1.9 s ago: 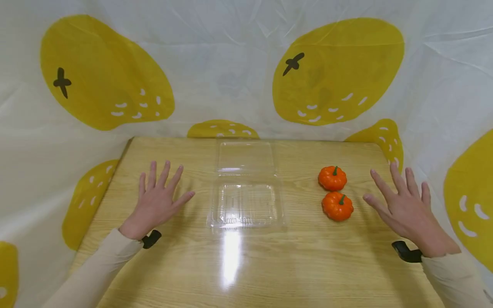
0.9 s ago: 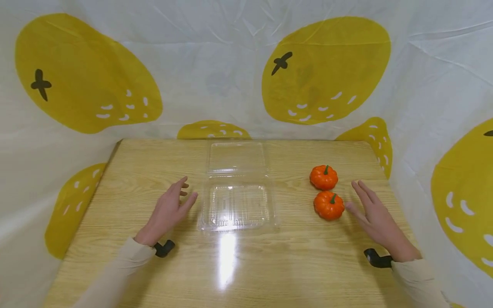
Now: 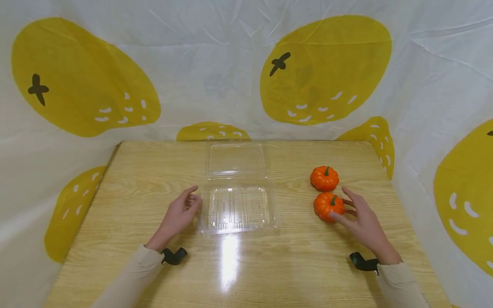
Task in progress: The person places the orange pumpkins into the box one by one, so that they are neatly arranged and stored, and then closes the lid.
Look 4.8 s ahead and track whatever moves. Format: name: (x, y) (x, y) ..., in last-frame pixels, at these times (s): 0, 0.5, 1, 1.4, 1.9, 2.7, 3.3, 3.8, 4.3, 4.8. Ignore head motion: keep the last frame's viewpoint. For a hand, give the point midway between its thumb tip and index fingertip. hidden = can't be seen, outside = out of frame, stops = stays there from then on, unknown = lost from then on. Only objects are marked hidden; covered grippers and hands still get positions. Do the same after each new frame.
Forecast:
small orange pumpkin: (329, 207) (329, 207) (329, 207) (327, 206) (323, 202) (308, 189) (293, 184) (275, 184) (257, 185) (244, 188)
right hand: (342, 202) (341, 208) (338, 208) (337, 207) (333, 204) (318, 192) (302, 187) (284, 187) (265, 187) (253, 191)

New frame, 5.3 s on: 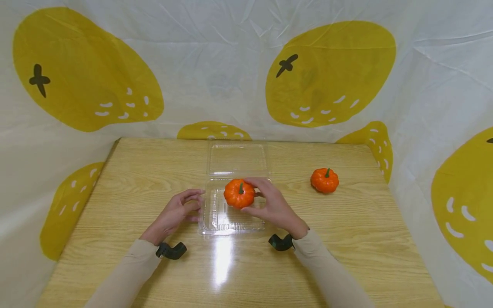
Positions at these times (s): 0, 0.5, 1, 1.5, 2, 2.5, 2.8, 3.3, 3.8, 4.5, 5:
small orange pumpkin: (240, 194) (233, 198) (231, 203) (230, 207) (227, 208) stops
right hand: (247, 197) (241, 202) (237, 207) (235, 210) (232, 210) (236, 206) (241, 202) (253, 193) (269, 189) (291, 182) (307, 179)

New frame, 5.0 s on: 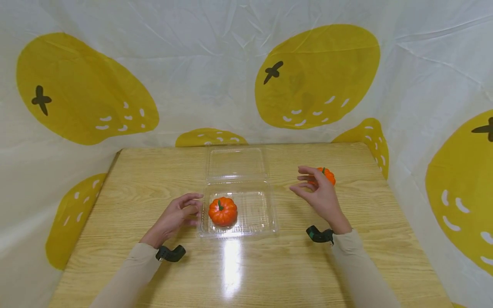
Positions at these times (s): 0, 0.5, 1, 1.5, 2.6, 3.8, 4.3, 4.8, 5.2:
small orange pumpkin: (324, 177) (324, 177) (324, 177) (324, 177) (324, 177) (319, 181) (317, 181) stops
right hand: (300, 179) (320, 177) (335, 178) (342, 182) (339, 185) (331, 183) (329, 181) (329, 183) (325, 183)

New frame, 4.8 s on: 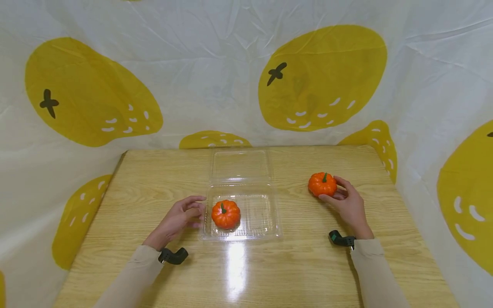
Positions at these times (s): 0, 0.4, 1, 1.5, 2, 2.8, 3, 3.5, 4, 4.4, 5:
small orange pumpkin: (322, 185) (318, 185) (307, 184) (294, 187) (282, 189) (265, 196) (260, 199) (253, 205) (250, 209) stops
right hand: (334, 186) (330, 186) (318, 187) (305, 190) (292, 192) (276, 199) (271, 202) (264, 207) (259, 211) stops

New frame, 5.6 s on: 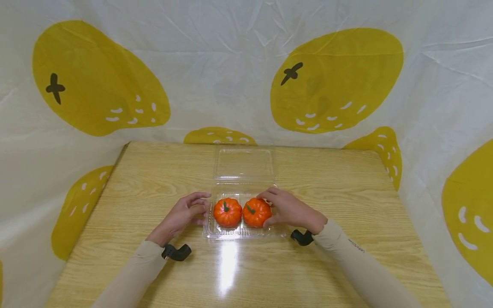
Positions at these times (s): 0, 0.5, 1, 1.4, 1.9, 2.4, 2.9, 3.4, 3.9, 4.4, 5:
right hand: (265, 214) (267, 211) (271, 202) (277, 188) (286, 174) (290, 168) (288, 169) (285, 172) (284, 174) (284, 171) (286, 168)

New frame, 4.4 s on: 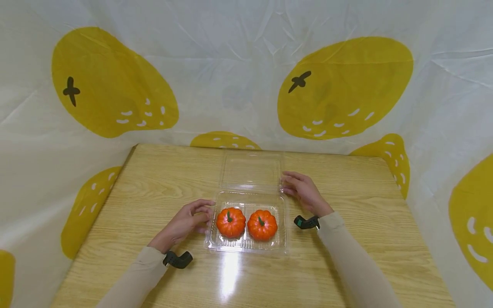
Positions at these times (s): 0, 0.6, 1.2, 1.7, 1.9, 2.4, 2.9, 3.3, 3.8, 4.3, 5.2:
clear plastic clamshell box lid: (252, 170) (252, 163) (252, 160) (253, 158) (253, 159) (254, 162) (257, 169) (257, 178) (257, 187) (259, 191) (258, 201)
right hand: (290, 175) (291, 172) (292, 170) (292, 169) (293, 166) (298, 163) (301, 168) (304, 172) (298, 180) (295, 184) (294, 195)

